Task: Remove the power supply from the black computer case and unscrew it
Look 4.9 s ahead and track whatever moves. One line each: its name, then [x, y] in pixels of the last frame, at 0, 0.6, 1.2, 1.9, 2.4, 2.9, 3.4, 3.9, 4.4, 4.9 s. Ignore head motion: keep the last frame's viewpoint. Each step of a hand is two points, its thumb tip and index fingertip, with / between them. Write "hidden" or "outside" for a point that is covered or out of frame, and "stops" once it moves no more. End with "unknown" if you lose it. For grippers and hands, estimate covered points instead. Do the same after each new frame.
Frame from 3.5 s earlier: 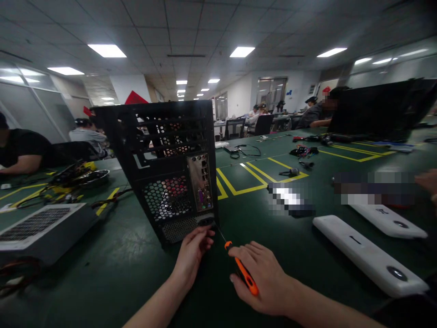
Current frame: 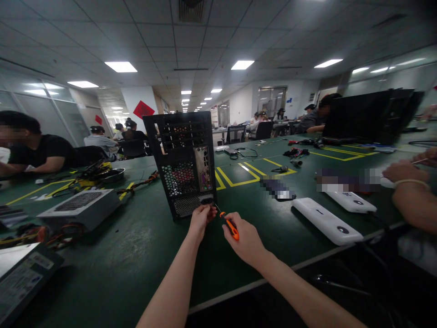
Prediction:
right hand: [226, 227]/[224, 219] [226, 233]/[221, 229] [222, 229]/[220, 221] [228, 232]/[221, 228] [225, 232]/[222, 228] [224, 229]/[221, 221] [225, 227]/[223, 218] [223, 220]/[221, 214] [224, 225]/[221, 221] [227, 228]/[222, 228]

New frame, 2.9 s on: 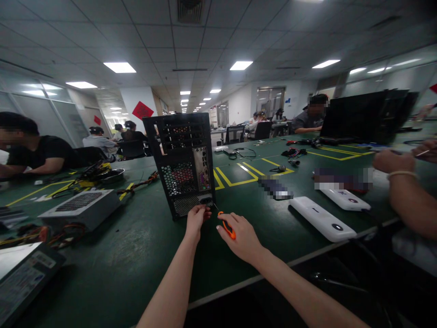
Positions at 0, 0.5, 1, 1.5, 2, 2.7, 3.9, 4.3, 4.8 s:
right hand: [222, 227]/[220, 219] [224, 225]/[221, 217] [222, 218]/[219, 213] [222, 223]/[220, 220] [225, 227]/[221, 226] [223, 223]/[220, 217] [226, 218]/[224, 215] stops

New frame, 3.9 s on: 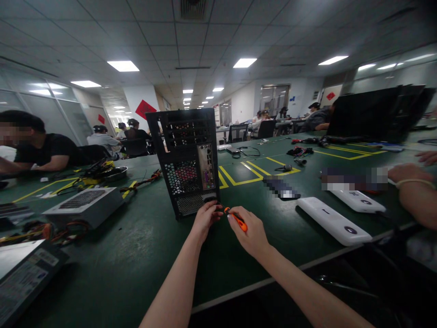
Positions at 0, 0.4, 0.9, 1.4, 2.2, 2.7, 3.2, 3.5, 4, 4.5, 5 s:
orange and black screwdriver: [234, 217] [232, 219] [232, 219] [231, 220] [234, 214] [230, 220] [228, 224] [228, 227] [230, 222] stops
left hand: [218, 206]/[218, 202] [218, 205]/[218, 201] [217, 206]/[218, 203] [214, 207]/[214, 204] [216, 207]/[217, 203] [219, 206]/[221, 204] [222, 206]/[225, 207] [222, 205]/[225, 207] stops
right hand: [232, 218]/[230, 215] [231, 221]/[229, 217] [232, 220]/[229, 217] [228, 222]/[227, 220] [232, 216]/[230, 213] [231, 221]/[227, 219] [226, 226]/[224, 222] [228, 228]/[226, 226] [230, 223]/[227, 223] stops

